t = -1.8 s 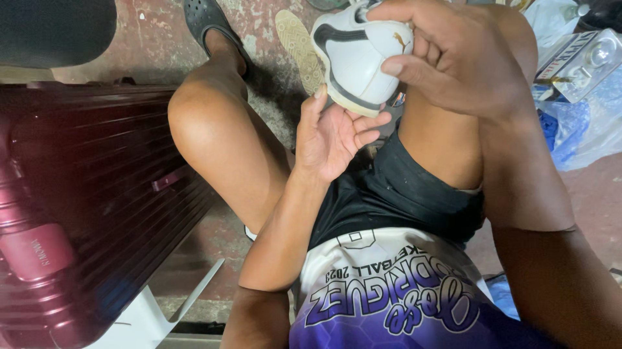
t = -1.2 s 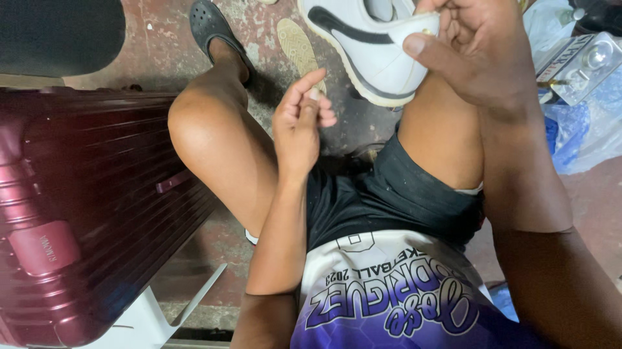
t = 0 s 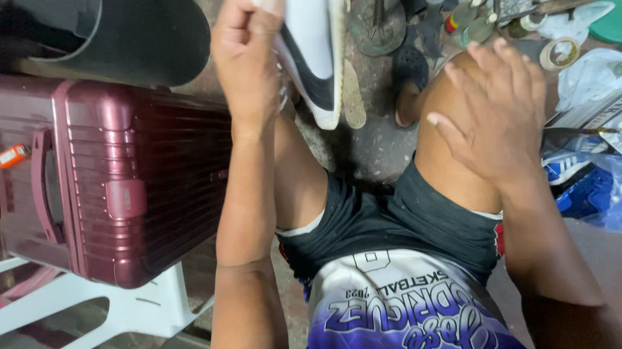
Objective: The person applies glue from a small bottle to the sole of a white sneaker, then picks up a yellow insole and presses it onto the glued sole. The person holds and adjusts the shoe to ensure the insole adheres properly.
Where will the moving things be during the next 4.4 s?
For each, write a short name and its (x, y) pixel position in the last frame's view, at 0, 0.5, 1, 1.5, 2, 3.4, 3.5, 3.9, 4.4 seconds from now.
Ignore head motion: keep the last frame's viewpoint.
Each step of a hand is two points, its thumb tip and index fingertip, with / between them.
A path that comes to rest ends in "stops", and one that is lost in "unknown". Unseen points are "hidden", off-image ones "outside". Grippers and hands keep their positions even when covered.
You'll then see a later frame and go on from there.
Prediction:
white sneaker with black stripe: (311, 53) (247, 23) (247, 59) (255, 48) (261, 25) stops
white sneaker with yellow glue-coated bottom: (318, 17) (318, 17) (318, 17) (318, 17) (318, 17) (322, 13) (322, 13) (259, 12) (204, 66)
left hand: (270, 3)/(279, 16) outside (224, 24)/(221, 28) (229, 16)/(221, 27) (297, 91)/(301, 82) unknown
right hand: (433, 122)/(453, 73) (427, 182)/(484, 125) (425, 169)/(495, 109) (426, 165)/(499, 98) (424, 165)/(502, 97) unknown

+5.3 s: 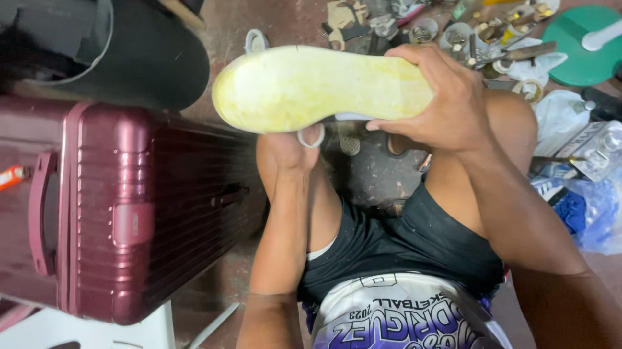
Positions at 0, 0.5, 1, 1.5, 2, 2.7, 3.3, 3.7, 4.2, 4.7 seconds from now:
white sneaker with yellow glue-coated bottom: (321, 89) (294, 57) (293, 65) (194, 65) (186, 85) (213, 64) (293, 77) (356, 92) (373, 200) (415, 196)
tan rubber sole with yellow glued side: (349, 142) (349, 142) (349, 142) (349, 142) (350, 120) (346, 68) (505, 91) (519, 104) (490, 104) (472, 96)
left hand: (271, 97)/(286, 74) (268, 72)/(293, 47) (252, 72)/(279, 46) (175, 115)/(177, 78) (183, 105)/(185, 96) (197, 106)/(212, 74) (254, 94)/(277, 56) (325, 75)/(352, 66) (369, 191)/(343, 169) (504, 126)/(505, 114)
right hand: (370, 121)/(396, 58) (404, 101)/(388, 77) (393, 82)/(384, 83) (323, 79)/(325, 77) (343, 94)/(356, 87) (353, 60)/(350, 51) (534, 39)/(493, 41) (575, 63)/(518, 38) (553, 68)/(492, 43) (540, 57)/(466, 52)

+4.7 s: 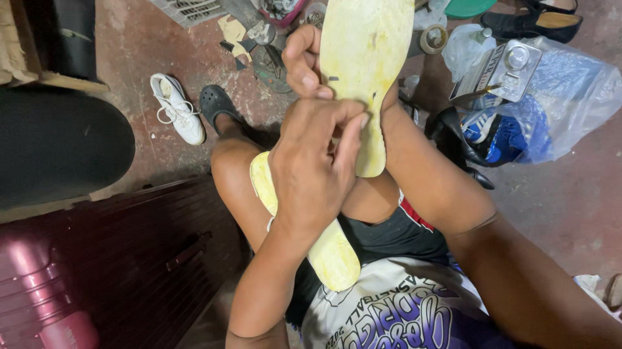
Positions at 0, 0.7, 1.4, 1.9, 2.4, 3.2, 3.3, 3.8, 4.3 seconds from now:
tan rubber sole with yellow glued side: (363, 73) (399, 58) (409, 58) (383, 56) (391, 66) (386, 67) (385, 70) (395, 67) (393, 72)
left hand: (363, 117)/(353, 109) (354, 87)/(349, 89) (333, 61)/(329, 56) (352, 60)/(346, 47) (263, 12)/(259, 3) (378, 55)/(369, 49) (375, 58)/(367, 54) outside/(213, 14) (378, 109)/(386, 104)
right hand: (361, 35)/(296, 59) (401, 4)/(330, 21) (423, 6)/outside outside/(301, 28) (387, 10)/(315, 16) (383, 34)/(307, 50) (376, 33)/(308, 42) (403, 8)/(342, 20) outside

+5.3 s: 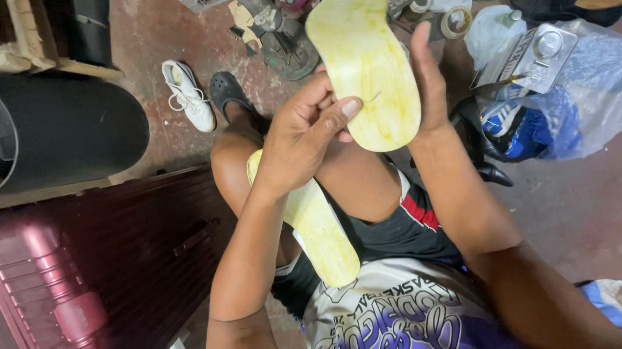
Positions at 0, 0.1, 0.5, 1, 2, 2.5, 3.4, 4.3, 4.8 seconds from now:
white sneaker with yellow glue-coated bottom: (315, 221) (315, 221) (315, 221) (315, 221) (315, 221) (315, 221) (300, 207) (252, 198) (233, 189)
tan rubber sole with yellow glued side: (364, 66) (370, 70) (384, 65) (360, 71) (380, 67) (352, 105) (368, 176) (370, 219) (336, 207)
left hand: (352, 99)/(361, 81) (358, 104)/(365, 96) (343, 102)/(330, 96) (355, 111)/(344, 99) (240, 72)/(240, 61) (378, 123)/(317, 24) (260, 144)/(270, 135) (203, 160)/(255, 135) (207, 164)/(260, 142)
right hand: (431, 22)/(338, 27) (433, 10)/(321, 45) (448, 40)/(348, 23) (408, 63)/(339, 44) (387, 119)/(341, 60) (374, 168)/(361, 127) (396, 175)/(366, 148) (386, 216)/(365, 185) (343, 202)/(331, 177)

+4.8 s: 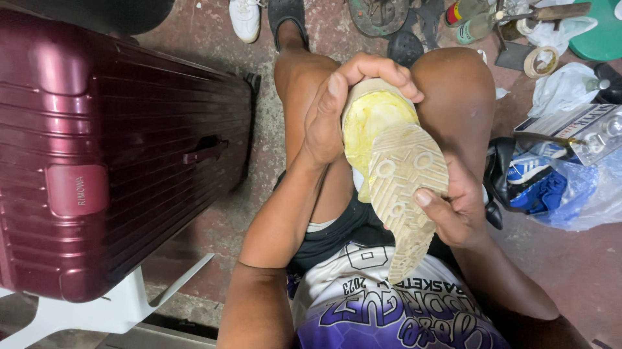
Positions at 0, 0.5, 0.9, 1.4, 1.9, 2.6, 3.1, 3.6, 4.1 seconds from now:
white sneaker with yellow glue-coated bottom: (369, 126) (373, 115) (372, 115) stops
tan rubber sole with yellow glued side: (406, 194) (401, 186) (399, 179) (395, 176) stops
left hand: (333, 79)/(398, 86) (337, 93)/(403, 100) (333, 95)/(401, 104) (324, 107)/(400, 107) (323, 110)/(401, 109) (322, 112)/(398, 107) (327, 114)/(398, 108) stops
right hand: (420, 192)/(414, 161) (413, 183)/(413, 159) (409, 181)/(412, 158) (408, 176)/(409, 150) (402, 175)/(403, 150) (402, 176)/(400, 154) stops

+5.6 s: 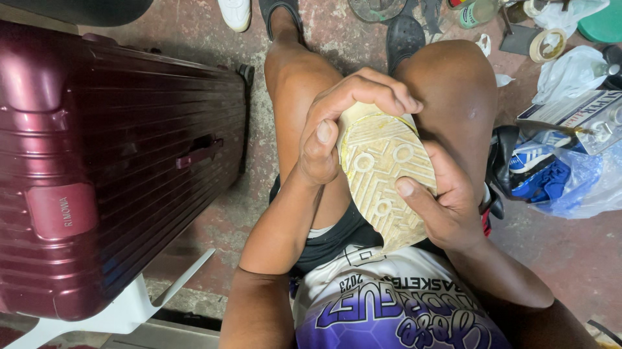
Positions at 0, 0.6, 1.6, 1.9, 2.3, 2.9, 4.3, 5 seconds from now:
white sneaker with yellow glue-coated bottom: (367, 111) (360, 112) (342, 174) (333, 178) (328, 185) (325, 191) (370, 123) (374, 122)
tan rubber sole with yellow glued side: (389, 178) (390, 172) (391, 165) (385, 156) (379, 154) (369, 150) (362, 174) (359, 168)
left hand: (324, 125)/(396, 113) (324, 118)/(394, 116) (331, 118)/(392, 108) (326, 111)/(387, 97) (321, 100)/(381, 82) (311, 92)/(365, 78) (350, 132)/(358, 114) (357, 130)/(358, 114)
right hand: (401, 183)/(397, 156) (399, 179)/(400, 148) (401, 164)/(405, 148) (390, 153)/(401, 146) (379, 152)/(395, 153) (358, 150)/(384, 146) (393, 155)/(390, 160) (378, 147)/(383, 154)

